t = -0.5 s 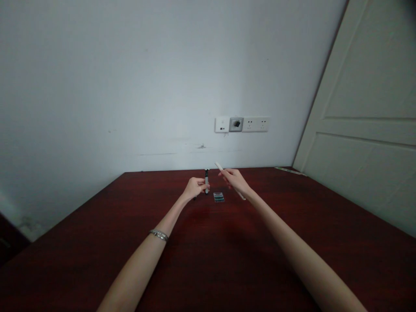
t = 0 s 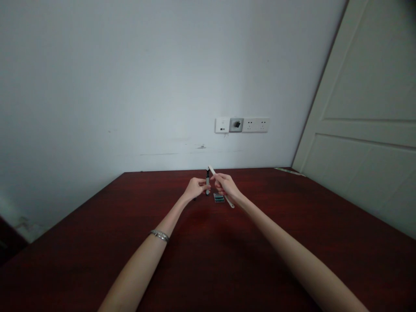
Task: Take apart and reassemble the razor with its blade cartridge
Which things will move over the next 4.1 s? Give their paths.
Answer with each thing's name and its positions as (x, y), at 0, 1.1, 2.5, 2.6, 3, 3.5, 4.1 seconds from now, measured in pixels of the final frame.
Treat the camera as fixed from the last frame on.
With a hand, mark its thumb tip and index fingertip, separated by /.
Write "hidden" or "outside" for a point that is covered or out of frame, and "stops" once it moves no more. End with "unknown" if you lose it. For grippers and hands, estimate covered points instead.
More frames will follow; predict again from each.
white toothbrush: (221, 186) (216, 191) (227, 182) (230, 180) (224, 183) stops
left hand: (212, 187)/(211, 188) (212, 187)/(210, 188) (209, 186)/(212, 182) (208, 185)/(210, 182) (210, 184)/(213, 182) (208, 184)/(211, 181) (206, 183)/(210, 179)
right hand: (214, 174)/(213, 180) (210, 178)/(209, 183) (221, 182)/(225, 187) (224, 180)/(228, 186) (216, 181)/(221, 188) stops

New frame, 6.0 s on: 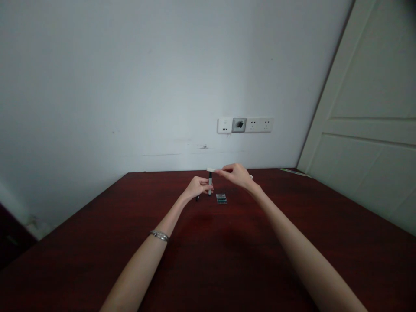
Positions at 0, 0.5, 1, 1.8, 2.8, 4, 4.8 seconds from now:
white toothbrush: (229, 173) (234, 176) (225, 188) (221, 194) (229, 179) (232, 181) (233, 181)
right hand: (217, 170)/(222, 177) (227, 167)/(225, 173) (220, 178)/(217, 181) (216, 183)/(214, 187) (223, 173)/(224, 183) (224, 182)/(227, 189) (224, 181)/(227, 188)

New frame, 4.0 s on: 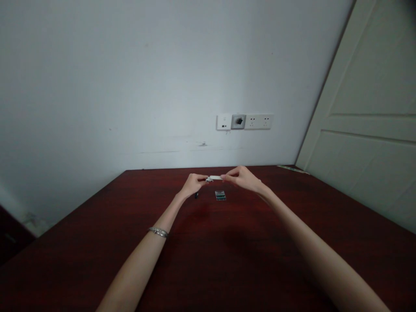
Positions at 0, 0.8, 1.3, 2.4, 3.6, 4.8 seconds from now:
black and silver razor handle: (208, 179) (207, 179) (208, 179) (197, 172) stops
white toothbrush: (231, 179) (231, 178) (228, 183) (223, 181) (211, 209) (211, 210)
left hand: (208, 182)/(211, 179) (208, 182)/(211, 179) (207, 183)/(211, 180) (198, 175)/(200, 174) (199, 176)/(200, 174) (200, 178)/(201, 177)
right hand: (223, 179)/(226, 186) (223, 178)/(226, 186) (217, 181)/(222, 188) (216, 177)/(216, 172) (209, 203)/(210, 204) (222, 195)/(221, 196)

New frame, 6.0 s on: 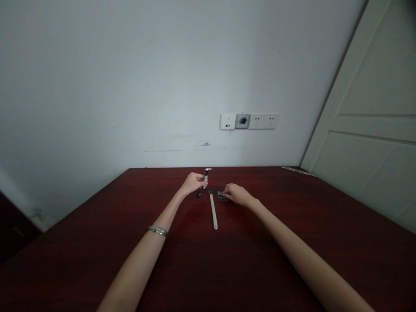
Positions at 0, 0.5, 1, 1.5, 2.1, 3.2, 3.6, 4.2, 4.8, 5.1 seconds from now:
black and silver razor handle: (206, 179) (205, 180) (205, 182) (208, 182) (208, 182) (207, 181) (206, 178) (208, 178) (211, 181) (214, 184)
razor cartridge with green strip: hidden (221, 192) (221, 188) (219, 183) (216, 187) (214, 185) (215, 182) (217, 172) (218, 168) (216, 169)
left hand: (208, 184)/(208, 184) (206, 187)/(208, 183) (207, 187)/(207, 187) (213, 188)/(210, 188) (212, 189)/(212, 186) (212, 186)/(210, 186) (211, 183)/(210, 181) (214, 181)/(210, 179) (218, 187)/(212, 187) (220, 189)/(214, 188)
right hand: (224, 194)/(223, 197) (223, 193)/(223, 196) (224, 187)/(223, 189) (221, 181)/(220, 186) (217, 184)/(217, 189) (218, 188)/(214, 185) (218, 184)/(215, 181) (219, 173)/(218, 170) stops

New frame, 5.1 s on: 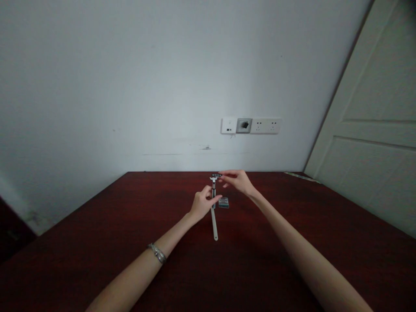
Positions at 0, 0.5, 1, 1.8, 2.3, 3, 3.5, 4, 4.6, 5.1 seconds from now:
black and silver razor handle: (214, 191) (216, 192) (214, 191) (214, 192) (215, 192) (214, 192) (213, 192) (213, 189) (205, 180) (208, 184)
razor cartridge with green strip: (216, 175) (215, 176) (215, 176) (214, 177) (215, 178) (216, 180) (216, 180) (216, 176) (200, 164) (204, 166)
left hand: (221, 197)/(215, 195) (221, 195)/(216, 198) (220, 194)/(214, 196) (219, 195)/(214, 197) (219, 195)/(214, 199) (219, 195)/(213, 200) (217, 194)/(212, 200) (218, 192)/(215, 195) (208, 174)/(210, 173) (210, 177)/(216, 176)
right hand: (221, 178)/(218, 174) (220, 179)/(216, 175) (220, 179)/(216, 175) (218, 180)/(215, 177) (219, 181)/(217, 178) (220, 182)/(217, 180) (220, 181)/(216, 180) (221, 181)/(218, 175) (217, 184)/(219, 190) (208, 193)/(213, 195)

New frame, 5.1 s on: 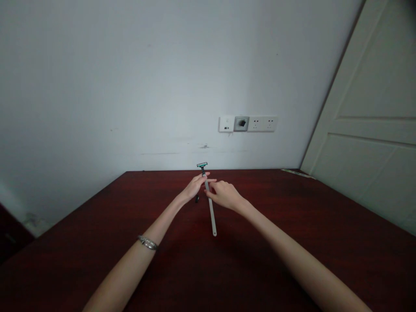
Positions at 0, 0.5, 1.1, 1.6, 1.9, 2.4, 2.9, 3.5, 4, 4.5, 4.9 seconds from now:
black and silver razor handle: (206, 182) (207, 188) (202, 205) (202, 203) (203, 201) (202, 208) stops
black razor cartridge: (197, 199) (197, 199) (197, 199) (197, 199) (197, 199) (197, 199) (196, 198) (196, 198) (193, 189) (208, 177) (211, 178)
razor cartridge with green strip: (202, 165) (206, 173) (201, 194) stops
left hand: (208, 175)/(214, 174) (197, 185)/(198, 189) (184, 183)/(185, 185) (186, 185)/(188, 187) (188, 186)/(188, 188) (195, 202)/(196, 192) (197, 203)/(197, 196) (196, 202)/(198, 195) (193, 194)/(194, 188) (208, 184)/(209, 175) (211, 184)/(212, 175)
right hand: (207, 191)/(211, 193) (205, 196)/(211, 199) (199, 210)/(204, 209) unknown

